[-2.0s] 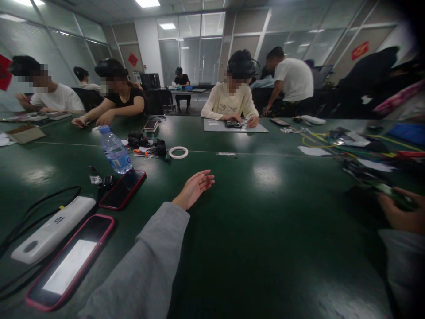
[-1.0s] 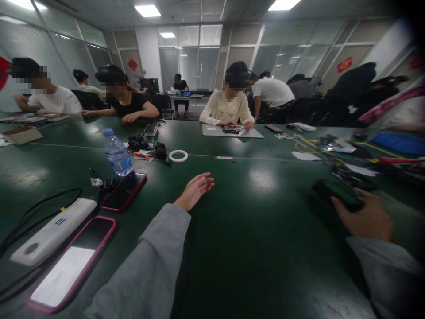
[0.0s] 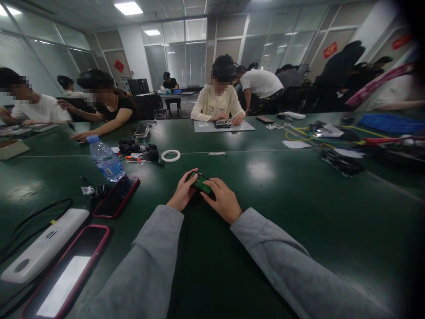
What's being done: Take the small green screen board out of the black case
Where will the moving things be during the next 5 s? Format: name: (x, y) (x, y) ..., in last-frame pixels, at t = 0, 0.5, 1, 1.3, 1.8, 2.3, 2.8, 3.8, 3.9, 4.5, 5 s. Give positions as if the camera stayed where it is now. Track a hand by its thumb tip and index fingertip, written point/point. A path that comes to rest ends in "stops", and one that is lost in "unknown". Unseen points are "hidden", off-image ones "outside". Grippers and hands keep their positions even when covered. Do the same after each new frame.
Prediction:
small green circuit board with screen: (203, 185) (203, 185) (210, 174) (210, 179) (207, 180) (208, 180) (207, 182) stops
black case: (201, 186) (201, 187) (206, 179) (210, 177) (207, 179) (208, 180) (207, 182) stops
left hand: (197, 176)/(197, 169) (196, 175)/(197, 169) (189, 170)/(197, 167) (206, 184)/(205, 174) (204, 181)/(202, 175) (205, 182)/(200, 173) (203, 183)/(199, 174) stops
right hand: (204, 193)/(204, 184) (205, 192)/(206, 185) (211, 184)/(213, 179) (220, 175)/(216, 179) (215, 178)/(212, 181) (215, 180)/(211, 176) (212, 182)/(209, 176) (209, 185)/(209, 177) (209, 186)/(209, 177) stops

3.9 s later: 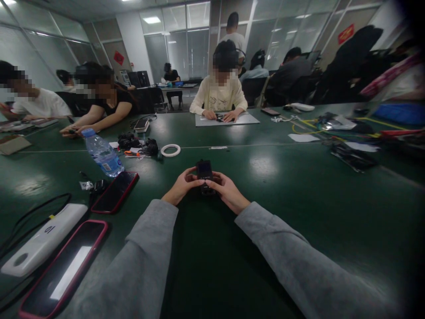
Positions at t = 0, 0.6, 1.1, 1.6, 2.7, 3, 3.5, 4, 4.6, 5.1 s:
small green circuit board with screen: (205, 177) (204, 178) (203, 177) (202, 178) (205, 178) (205, 178) (204, 176) (203, 174) (199, 177) (195, 180)
black case: (205, 177) (204, 178) (203, 177) (202, 178) (205, 178) (205, 178) (204, 176) (203, 174) (206, 173) (194, 179)
left hand: (202, 182)/(199, 168) (200, 180)/(199, 168) (201, 181)/(199, 169) (203, 181)/(200, 169) (202, 184)/(199, 169) (203, 183)/(200, 169) (200, 178)/(197, 168) (198, 176)/(196, 168) (201, 174)/(203, 170) (191, 168)/(199, 169)
right hand: (208, 182)/(209, 172) (207, 183)/(209, 173) (206, 184)/(208, 174) (205, 185)/(208, 175) (209, 182)/(209, 174) (209, 181)/(209, 174) (213, 176)/(209, 173) (213, 175)/(210, 175) (212, 177)/(215, 176) (197, 194)/(203, 178)

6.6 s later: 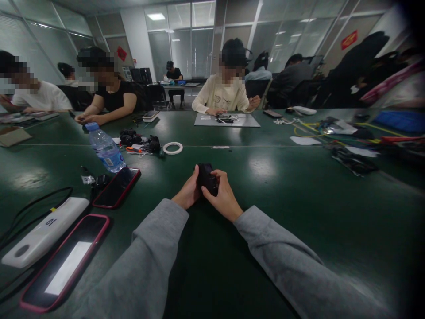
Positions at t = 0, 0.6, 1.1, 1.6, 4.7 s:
black case: (208, 179) (208, 180) (209, 179) (198, 178) (194, 176)
left hand: (199, 166)/(213, 170) (200, 167)/(213, 170) (199, 167)/(212, 170) (187, 164)/(203, 166) (186, 164)/(205, 170)
right hand: (205, 188)/(212, 174) (205, 189)/(212, 173) (207, 188)/(211, 172) (213, 186)/(220, 170) (188, 198)/(194, 188)

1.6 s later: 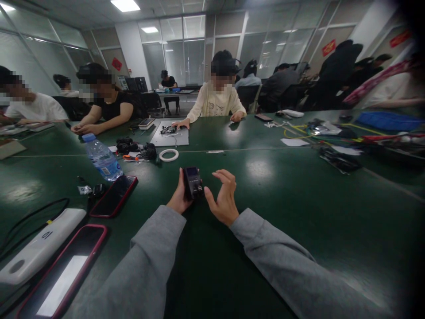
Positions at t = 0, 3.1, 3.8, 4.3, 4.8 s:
black case: (193, 183) (185, 182) (199, 180) (202, 175) (207, 175)
right hand: (207, 190)/(212, 174) (183, 203)/(188, 193) (202, 190)/(211, 173) (210, 181)/(211, 168) (208, 184)/(215, 167)

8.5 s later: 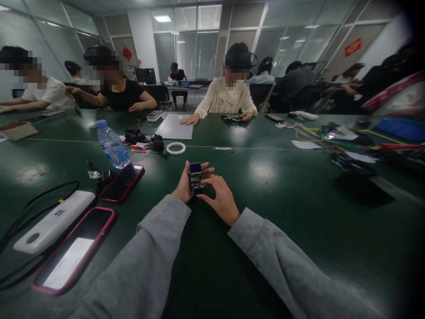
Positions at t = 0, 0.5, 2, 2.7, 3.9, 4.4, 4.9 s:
small green circuit board with screen: (196, 177) (197, 176) (201, 174) (211, 169) (220, 167) stops
left hand: (189, 162)/(207, 164) (188, 161)/(205, 163) (194, 161)/(204, 165) (201, 165)/(204, 162) (208, 175)/(205, 162) stops
right hand: (199, 194)/(202, 183) (199, 194)/(204, 182) (204, 189)/(206, 180) (222, 175)/(217, 174) (230, 170)/(228, 177) stops

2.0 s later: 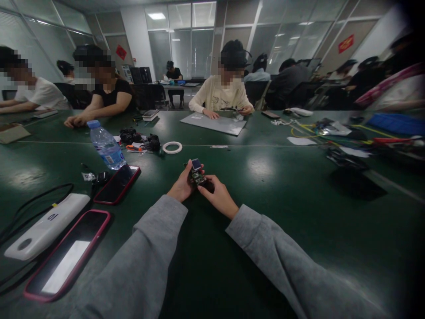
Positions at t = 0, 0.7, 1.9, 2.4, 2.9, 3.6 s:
small green circuit board with screen: (197, 173) (206, 168) (216, 165) (216, 165) (216, 166) (208, 174)
left hand: (190, 161)/(200, 164) (196, 164)/(200, 161) (204, 174)/(200, 161) (204, 174)/(200, 161) (203, 174)/(199, 161) (201, 170)/(199, 160)
right hand: (200, 188)/(203, 179) (218, 173)/(213, 172) (226, 169)/(224, 176) (226, 170)/(224, 176) (226, 170)/(223, 176) (219, 174)/(207, 176)

